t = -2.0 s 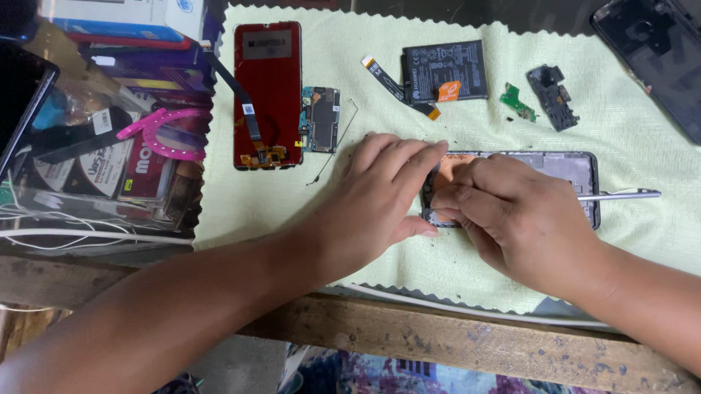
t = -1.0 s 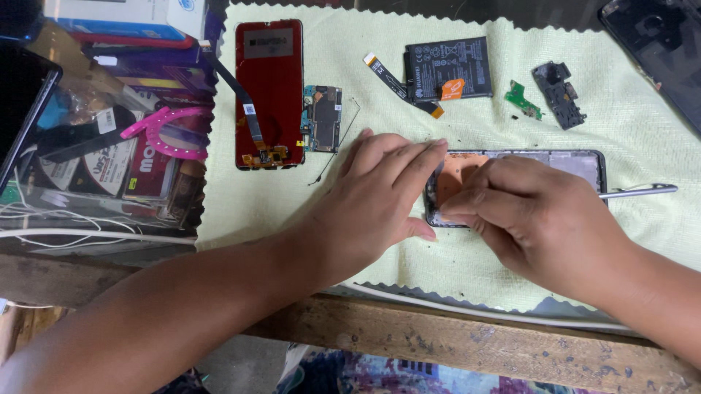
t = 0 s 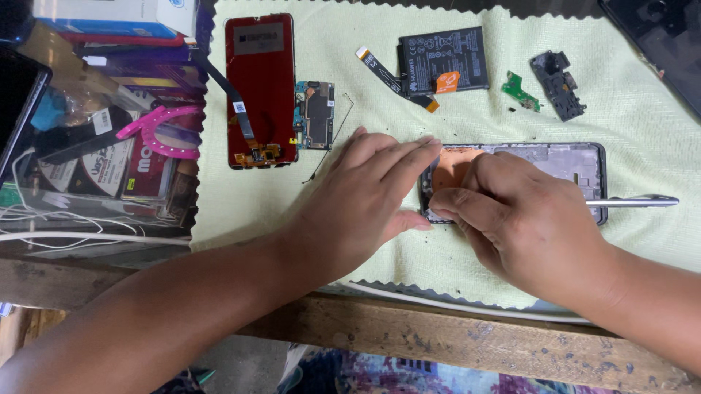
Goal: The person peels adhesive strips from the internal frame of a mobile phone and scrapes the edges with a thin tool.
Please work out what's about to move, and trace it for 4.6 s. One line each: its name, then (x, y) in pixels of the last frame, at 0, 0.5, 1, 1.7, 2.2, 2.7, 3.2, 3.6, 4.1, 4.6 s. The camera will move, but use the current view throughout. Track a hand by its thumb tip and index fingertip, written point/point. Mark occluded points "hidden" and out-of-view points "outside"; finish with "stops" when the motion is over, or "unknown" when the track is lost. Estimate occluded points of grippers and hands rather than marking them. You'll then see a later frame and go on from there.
silver utility knife: (598, 202) (614, 199) (613, 208) (608, 206) (606, 206) (604, 198) (607, 207) (609, 207) (608, 206) (604, 203)
right hand: (452, 220)/(449, 204) (463, 207)/(460, 195) (468, 211)/(450, 198) (461, 220)/(446, 210) (462, 220)/(447, 207) (460, 220)/(444, 210) (464, 221)/(444, 207) (464, 219)/(448, 207) (462, 217)/(451, 205) (460, 220)/(447, 209)

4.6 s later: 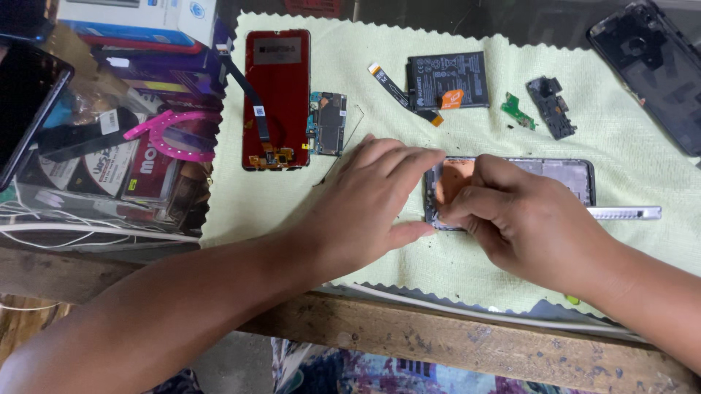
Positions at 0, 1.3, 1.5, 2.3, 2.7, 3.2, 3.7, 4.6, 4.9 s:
silver utility knife: (599, 213) (602, 219) (597, 211) (569, 169) (611, 197) (618, 229) (665, 179) (598, 196) (595, 191)
left hand: (428, 233)/(433, 150) (429, 234)/(436, 150) (428, 233)/(436, 148) (428, 235)/(447, 142) (423, 234)/(461, 145) (427, 230)/(462, 142) (430, 244)/(436, 119) (435, 244)/(426, 110) (436, 242)/(429, 111)
right hand: (463, 226)/(451, 215) (462, 221)/(451, 210) (459, 226)/(447, 214) (510, 167)/(508, 149) (517, 217)/(489, 195) (493, 241)/(458, 215) (523, 203)/(502, 188) (458, 172)/(452, 163) (459, 172)/(450, 161)

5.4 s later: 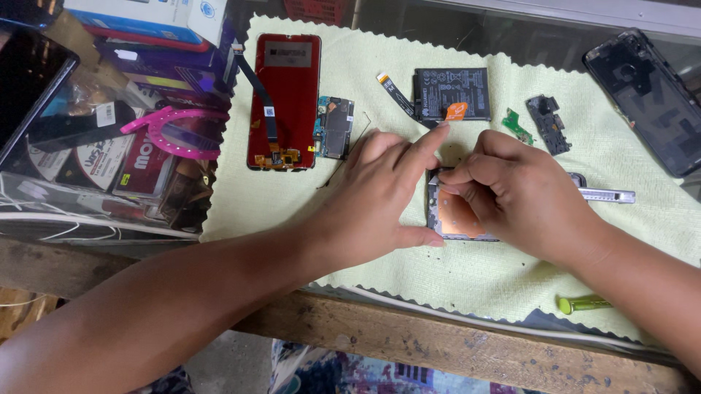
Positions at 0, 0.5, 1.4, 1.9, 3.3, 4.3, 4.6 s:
phone internal frame with copper patch: (507, 205) (508, 205) (508, 206) (508, 207) (512, 207) (498, 201) (491, 201)
silver utility knife: (588, 194) (589, 195) (590, 211) (589, 214) (558, 159) (590, 90) (600, 163)
left hand: (437, 245)/(441, 125) (437, 245)/(441, 125) (438, 250)/(429, 114) (437, 250)/(423, 112) (436, 252)/(452, 117) (423, 180)/(446, 131) (429, 189)/(460, 141)
right hand: (467, 195)/(453, 182) (467, 198)/(452, 184) (466, 182)/(460, 173) (464, 181)/(460, 173) (519, 199)/(526, 161) (492, 199)/(458, 186) (538, 175)/(526, 134)

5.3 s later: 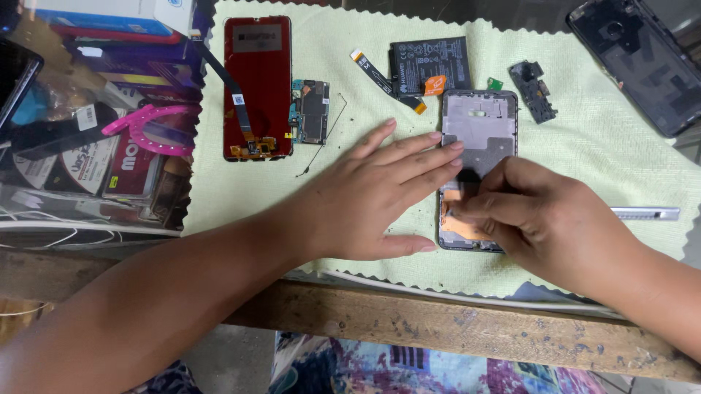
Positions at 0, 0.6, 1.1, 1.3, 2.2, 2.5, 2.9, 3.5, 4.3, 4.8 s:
silver utility knife: (619, 213) (609, 207) (611, 205) (610, 208) (617, 219) (611, 223) (603, 221) (592, 211) (584, 172) (577, 176)
left hand: (432, 246)/(450, 163) (432, 250)/(448, 163) (431, 251)/(446, 165) (431, 252)/(447, 165) (433, 254)/(448, 167) (436, 257)/(447, 168) (438, 254)/(444, 164) (429, 219)/(450, 166) (440, 230)/(449, 165) (436, 231)/(453, 175)
right hand: (484, 228)/(456, 209) (475, 233)/(456, 214) (468, 225)/(461, 204) (467, 229)/(462, 207) (471, 221)/(466, 200) (469, 220)/(461, 199) (463, 226)/(459, 207) (483, 255)/(457, 233) (495, 253)/(459, 237) (484, 254)/(450, 239)

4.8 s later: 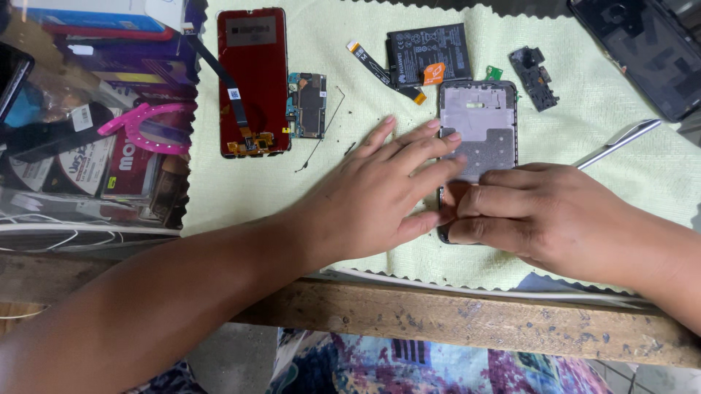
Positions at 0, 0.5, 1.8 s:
silver utility knife: (586, 162) (576, 157) (638, 102)
left hand: (439, 222)/(456, 164) (437, 221)/(450, 188) (403, 205)/(411, 182)
right hand: (489, 245)/(454, 230) (486, 239)/(448, 227) (551, 168)/(473, 159)

